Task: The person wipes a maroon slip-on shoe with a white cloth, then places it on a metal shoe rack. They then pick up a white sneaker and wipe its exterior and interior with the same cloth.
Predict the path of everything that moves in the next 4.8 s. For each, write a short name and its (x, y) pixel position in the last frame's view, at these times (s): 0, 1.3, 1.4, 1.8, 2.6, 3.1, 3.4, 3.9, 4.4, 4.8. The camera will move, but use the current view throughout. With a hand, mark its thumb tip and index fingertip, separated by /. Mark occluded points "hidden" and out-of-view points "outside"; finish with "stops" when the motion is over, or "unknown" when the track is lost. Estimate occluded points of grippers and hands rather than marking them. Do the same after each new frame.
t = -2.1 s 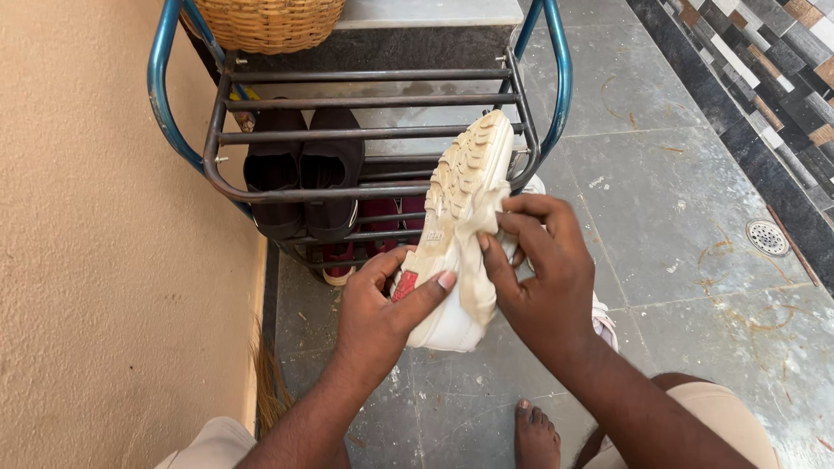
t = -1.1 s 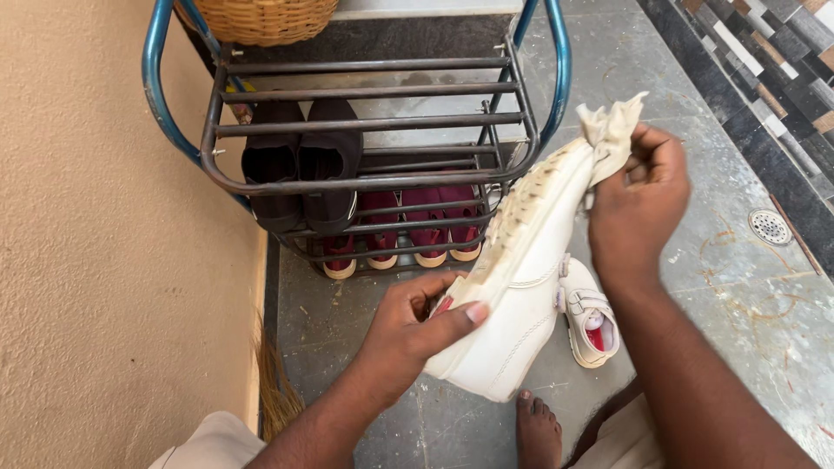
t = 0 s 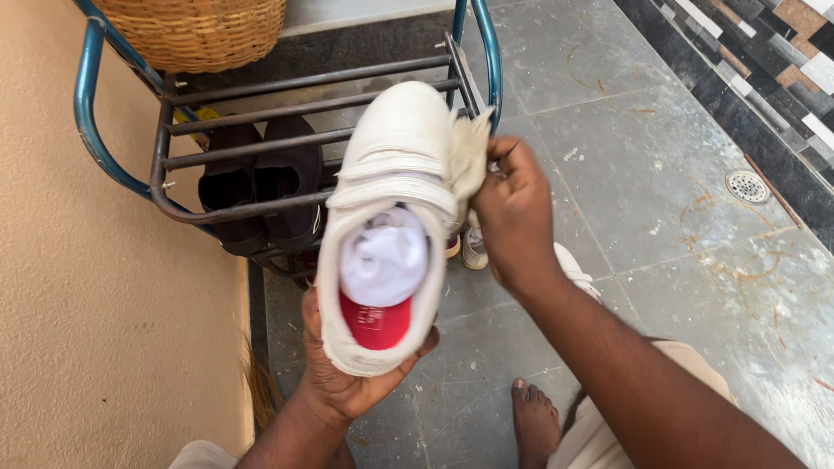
white velcro sneaker: (391, 224) (404, 197) (442, 218) (473, 258) (332, 191) (427, 225) (474, 274) (448, 276) (436, 282) (418, 262)
off-white cloth: (469, 154) (440, 224) (471, 189) (534, 139) (398, 313) (461, 214) (546, 156) (498, 168) (495, 163) (464, 201)
left hand: (309, 288)/(396, 250) (429, 273)/(421, 253) (444, 303)/(429, 276) (434, 327)/(452, 305) (317, 250)/(376, 241) (421, 307)/(406, 271) (422, 334)/(435, 290) (404, 325)/(426, 308) (396, 322)/(409, 294) (381, 303)/(365, 257)
right hand: (467, 172)/(471, 151) (447, 254)/(443, 224) (470, 212)/(467, 187) (527, 143)/(523, 132) (416, 316)/(432, 308) (463, 224)/(471, 211) (527, 150)/(539, 125) (505, 180)/(510, 157) (504, 171)/(504, 148) (475, 207)/(466, 182)

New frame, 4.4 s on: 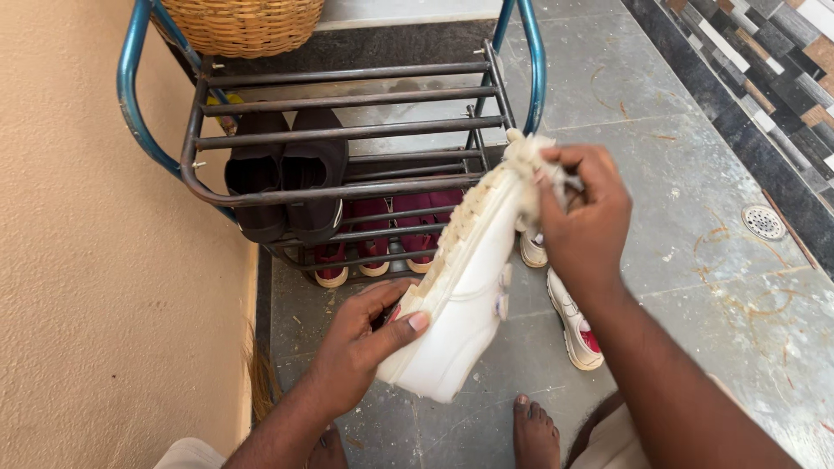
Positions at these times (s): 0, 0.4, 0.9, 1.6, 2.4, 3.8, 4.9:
white velcro sneaker: (463, 280) (445, 259) (436, 266) (442, 270) (421, 255) (422, 240) (455, 282)
off-white cloth: (532, 167) (498, 202) (483, 211) (512, 155) (483, 217) (488, 204) (520, 216)
left hand: (421, 316)/(433, 291) (407, 297)/(390, 251) (397, 294)/(381, 248) (393, 298)/(404, 273) (387, 276)/(392, 266) (384, 277)/(399, 275) (422, 320)/(404, 274)
right hand: (539, 176)/(542, 152) (508, 209)/(503, 183) (472, 251)/(472, 227) (504, 193)/(506, 176) (479, 215)/(470, 212) (494, 188)/(486, 180) (504, 185)/(472, 185)

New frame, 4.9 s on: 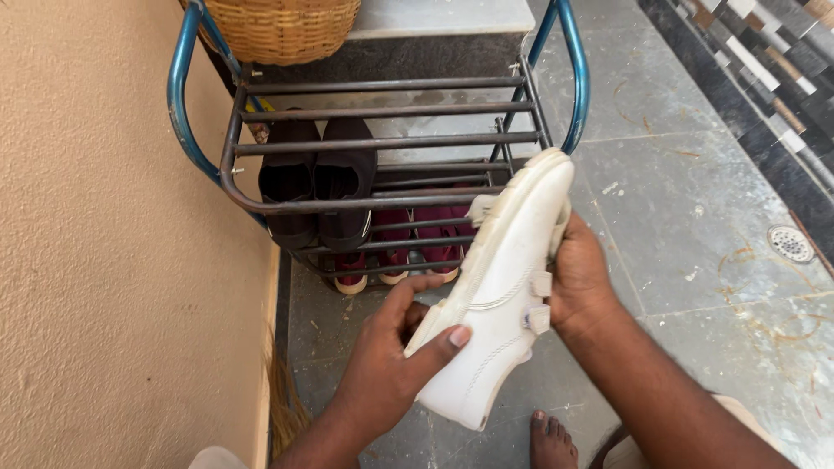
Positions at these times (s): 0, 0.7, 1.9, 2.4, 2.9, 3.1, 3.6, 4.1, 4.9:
white velcro sneaker: (495, 293) (491, 292) (455, 255) (512, 248) (497, 236) (481, 212) (457, 204) (445, 211) (429, 205)
off-white cloth: (558, 228) (587, 252) (545, 261) (558, 203) (583, 165) (508, 186) (501, 174) (495, 189) (460, 173)
left hand: (464, 330)/(442, 284) (453, 326)/(456, 303) (445, 300)/(429, 267) (517, 291)/(459, 247) (487, 269)/(434, 213) (472, 237)/(422, 202) (456, 249)/(394, 204) (440, 259)/(376, 201) (433, 279)/(359, 216)
right hand: (542, 197)/(509, 196) (571, 228)/(541, 215) (540, 240)/(518, 228) (544, 199)/(533, 181) (589, 143)/(575, 132) (522, 193)/(523, 191) (480, 226)/(473, 202) (487, 235)/(481, 207) (462, 191)/(464, 179)

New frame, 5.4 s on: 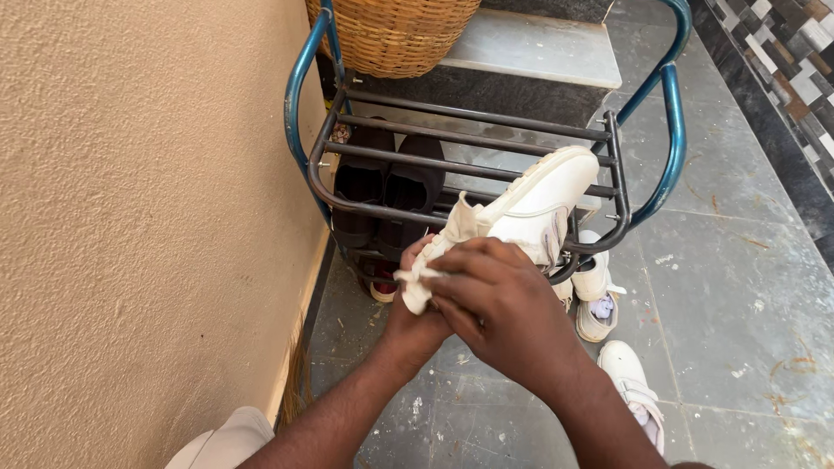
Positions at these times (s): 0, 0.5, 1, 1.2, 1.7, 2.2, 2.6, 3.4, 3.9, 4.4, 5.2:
white velcro sneaker: (515, 221) (503, 229) (503, 221) (507, 242) (500, 231) (515, 232) (516, 229) (507, 214) (497, 210) (501, 214) (500, 217)
off-white cloth: (437, 254) (488, 251) (460, 268) (574, 226) (562, 338) (542, 337) (552, 335) (572, 357) (585, 365) (590, 345) (563, 327)
left hand: (488, 305)/(437, 237) (487, 318)/(437, 245) (484, 321)/(435, 247) (491, 325)/(437, 248) (488, 315)/(405, 235) (495, 299)/(425, 229) (496, 293)/(434, 230) (488, 255)/(431, 239) (462, 240)/(428, 241) (481, 256)/(423, 239) (494, 271)/(426, 239)
right hand: (442, 304)/(433, 281) (504, 248)/(500, 227) (472, 268)/(470, 247) (591, 222)/(591, 203) (558, 262)/(562, 286) (532, 263)/(549, 282) (551, 262)/(552, 270) (588, 283)/(571, 291) (612, 292)/(590, 299) (623, 278)/(598, 288) (589, 251)/(563, 267)

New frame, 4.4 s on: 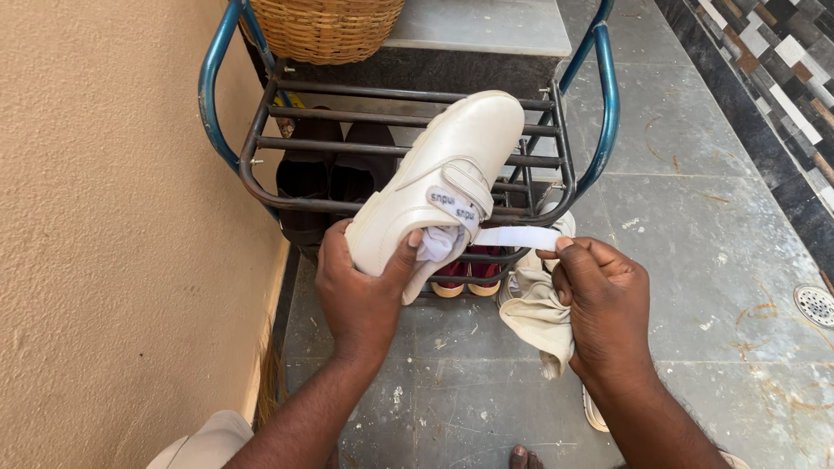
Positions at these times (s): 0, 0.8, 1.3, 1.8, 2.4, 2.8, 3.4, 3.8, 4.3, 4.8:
white velcro sneaker: (438, 193) (435, 195) (437, 199) (445, 210) (447, 213) (446, 208) (435, 193) (431, 191) (439, 197) (446, 205)
off-white cloth: (537, 315) (508, 301) (485, 289) (475, 304) (496, 295) (486, 291) (491, 285) (510, 295) (518, 295) (509, 293)
left hand: (419, 237)/(363, 227) (434, 252)/(364, 226) (440, 260)/(364, 226) (443, 272)/(366, 224) (441, 275)/(366, 227) (441, 272)/(368, 231) (389, 221)/(369, 234) (375, 220)/(373, 242) (419, 234)/(359, 231) (443, 257)/(363, 227)
right hand: (562, 244)/(541, 256) (525, 220)/(503, 239) (495, 222)/(485, 237) (462, 227)/(472, 244) (483, 208)/(494, 243) (494, 204)/(492, 235) (518, 202)/(522, 225) (541, 218)/(543, 246) (558, 212)/(551, 236) (535, 208)/(524, 234)

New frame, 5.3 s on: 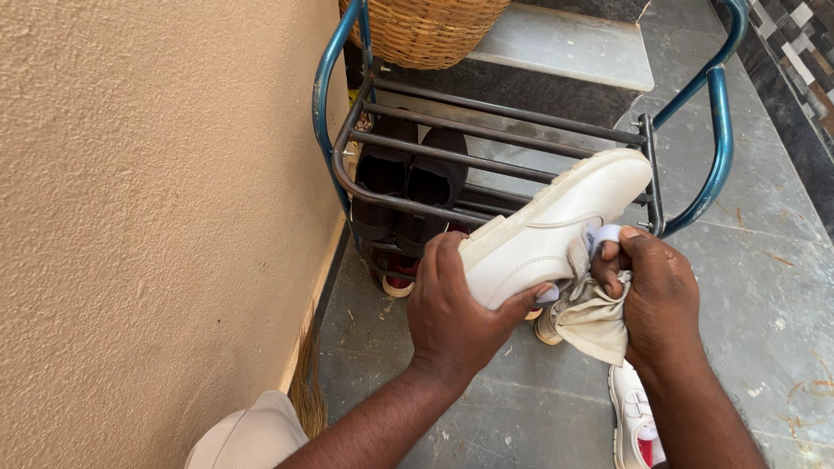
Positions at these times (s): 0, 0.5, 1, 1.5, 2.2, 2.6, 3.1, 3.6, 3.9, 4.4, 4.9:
white velcro sneaker: (550, 231) (553, 235) (548, 234) (545, 230) (533, 220) (526, 216) (546, 230) (539, 222) (531, 217) (503, 207) (507, 208)
off-white cloth: (596, 319) (589, 324) (590, 325) (588, 325) (605, 346) (584, 353) (579, 335) (582, 341) (593, 353) (568, 322) (531, 381)
left hand: (547, 289)/(463, 237) (545, 294)/(465, 240) (540, 293)/(461, 240) (537, 286)/(456, 236) (513, 258)/(445, 244) (509, 256)/(450, 248) (531, 293)/(461, 240) (520, 272)/(451, 243) (499, 254)/(452, 253) (487, 243)/(441, 241) (499, 257)/(455, 256)
right hand: (631, 233)/(606, 257) (602, 222)/(585, 259) (601, 226)/(588, 267) (583, 227)/(585, 285) (584, 248)/(587, 293) (568, 257)/(575, 305) (568, 245)/(576, 293) (557, 246)/(569, 295) (567, 260)/(582, 312) (585, 281)/(589, 277) (516, 332)/(522, 232)

